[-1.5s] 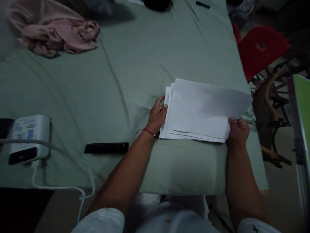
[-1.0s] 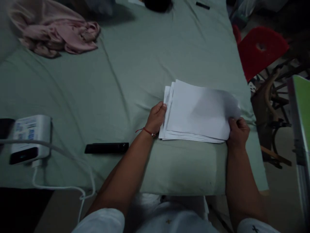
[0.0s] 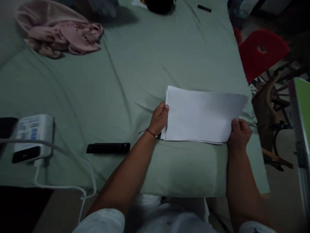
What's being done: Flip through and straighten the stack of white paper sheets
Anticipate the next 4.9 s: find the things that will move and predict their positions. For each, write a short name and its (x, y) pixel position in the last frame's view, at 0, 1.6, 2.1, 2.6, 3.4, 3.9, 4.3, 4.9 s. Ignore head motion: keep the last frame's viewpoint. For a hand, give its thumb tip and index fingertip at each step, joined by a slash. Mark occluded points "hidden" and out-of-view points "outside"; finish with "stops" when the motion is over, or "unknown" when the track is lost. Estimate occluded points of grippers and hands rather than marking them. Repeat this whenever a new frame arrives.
stack of white paper sheets: (201, 116) (221, 125) (210, 117) (203, 112) (196, 120) (194, 122) stops
left hand: (171, 103)/(170, 111) (182, 123)/(177, 118) (180, 122)/(174, 119) (178, 115)/(173, 118) (180, 117)/(170, 123) stops

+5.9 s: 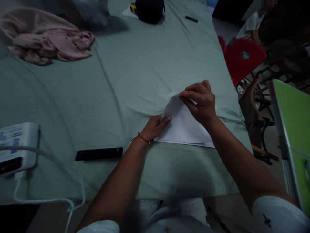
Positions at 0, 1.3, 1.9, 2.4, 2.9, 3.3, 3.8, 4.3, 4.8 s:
stack of white paper sheets: (186, 124) (185, 124) (185, 122) (189, 118) (195, 123) (189, 111) (186, 111) (185, 110) (184, 106)
left hand: (172, 118)/(163, 125) (171, 116)/(170, 120) (168, 112)/(163, 121) (167, 115)/(163, 118) (169, 121)/(165, 119) (166, 114)/(162, 119) (164, 111)/(161, 117) (163, 110)/(160, 114) (160, 108)/(159, 109)
right hand: (180, 96)/(176, 94) (176, 97)/(172, 94) (195, 104)/(209, 86) (210, 123)/(213, 119) (221, 123)/(215, 123) (212, 117)/(209, 120) (214, 120)/(210, 125) (209, 124)/(208, 124) (210, 123)/(207, 129)

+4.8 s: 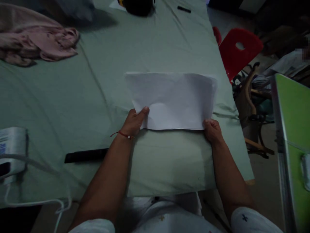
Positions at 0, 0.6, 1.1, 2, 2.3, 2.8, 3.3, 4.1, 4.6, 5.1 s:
stack of white paper sheets: (174, 102) (173, 102) (173, 105) (180, 117) (176, 125) (177, 139) (176, 149) (173, 154) stops
left hand: (149, 106)/(149, 107) (149, 106)/(149, 107) (152, 111)/(149, 112) (153, 106)/(149, 117) (153, 108)/(154, 115) (143, 101)/(144, 97) (181, 117)/(181, 118) (176, 120)/(175, 122) stops
right hand: (202, 119)/(200, 125) (198, 122)/(199, 125) (198, 127)/(196, 123) (202, 122)/(202, 120) (200, 123)/(198, 123) (198, 126)/(201, 131) (196, 127)/(197, 135) (193, 121)/(197, 127) (198, 126)/(196, 114) (193, 118)/(191, 109)

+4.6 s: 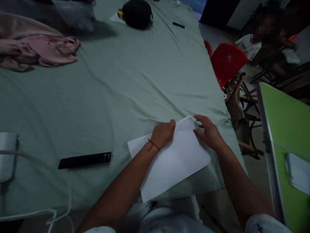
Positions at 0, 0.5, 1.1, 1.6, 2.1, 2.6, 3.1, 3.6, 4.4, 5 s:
stack of white paper sheets: (170, 157) (171, 156) (172, 155) (198, 124) (186, 112) (186, 108) (184, 115) (180, 114) (178, 114) (175, 106)
left hand: (174, 126)/(173, 126) (175, 125)/(173, 127) (173, 122)/(174, 123) (159, 108)/(157, 104) (161, 112)/(159, 122) (161, 118)/(155, 121) (163, 121)/(158, 116) (164, 122)/(159, 119) (166, 122)/(160, 119) (166, 121)/(159, 116)
right hand: (195, 130)/(192, 118) (190, 122)/(187, 113) (195, 146)/(200, 153) (218, 132)/(221, 133) (205, 121)/(203, 125) (207, 126)/(206, 126) (203, 128)/(203, 130) (203, 124)/(206, 118) (184, 137)/(189, 139) (199, 124)/(200, 124)

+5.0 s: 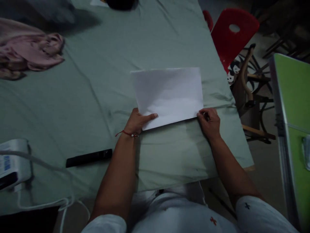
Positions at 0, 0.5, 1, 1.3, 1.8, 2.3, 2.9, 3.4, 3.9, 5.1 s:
stack of white paper sheets: (170, 96) (172, 96) (172, 95) (172, 95) (173, 97) (172, 99) (180, 105) (187, 103) (184, 105) (189, 134)
left hand: (160, 114)/(154, 109) (160, 114)/(155, 109) (161, 113)/(154, 108) (161, 113)/(154, 108) (162, 116)/(156, 108) (162, 116)/(157, 110) (164, 122)/(160, 116) (161, 108)/(159, 120) (159, 107)/(159, 119) (155, 139)/(156, 146)
right hand: (198, 113)/(199, 113) (206, 109)/(209, 115) (206, 109)/(209, 114) (208, 108)/(209, 117) (208, 108)/(210, 116) (204, 111)/(209, 112) (208, 114)/(205, 111) (214, 109)/(214, 119) (209, 110)/(210, 116) (208, 142)/(212, 144)

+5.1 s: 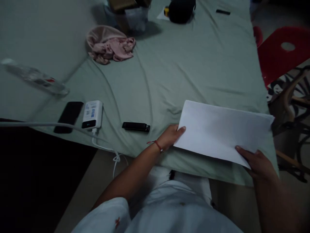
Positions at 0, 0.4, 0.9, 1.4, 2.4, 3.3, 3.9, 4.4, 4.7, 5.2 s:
stack of white paper sheets: (218, 132) (203, 128) (185, 120) (179, 115) (214, 109) (219, 106) stops
left hand: (190, 126)/(186, 134) (168, 141)/(166, 142) (137, 140)/(138, 125) (140, 144)/(144, 126) (193, 100)/(188, 105) (196, 109)/(190, 98) (194, 117)/(195, 104) (196, 117)/(196, 103) (196, 116)/(196, 103) (191, 114)/(193, 110)
right hand: (234, 145)/(237, 149) (219, 138)/(222, 140) (200, 128)/(204, 132) (195, 124)/(199, 129) (231, 118)/(235, 123) unknown

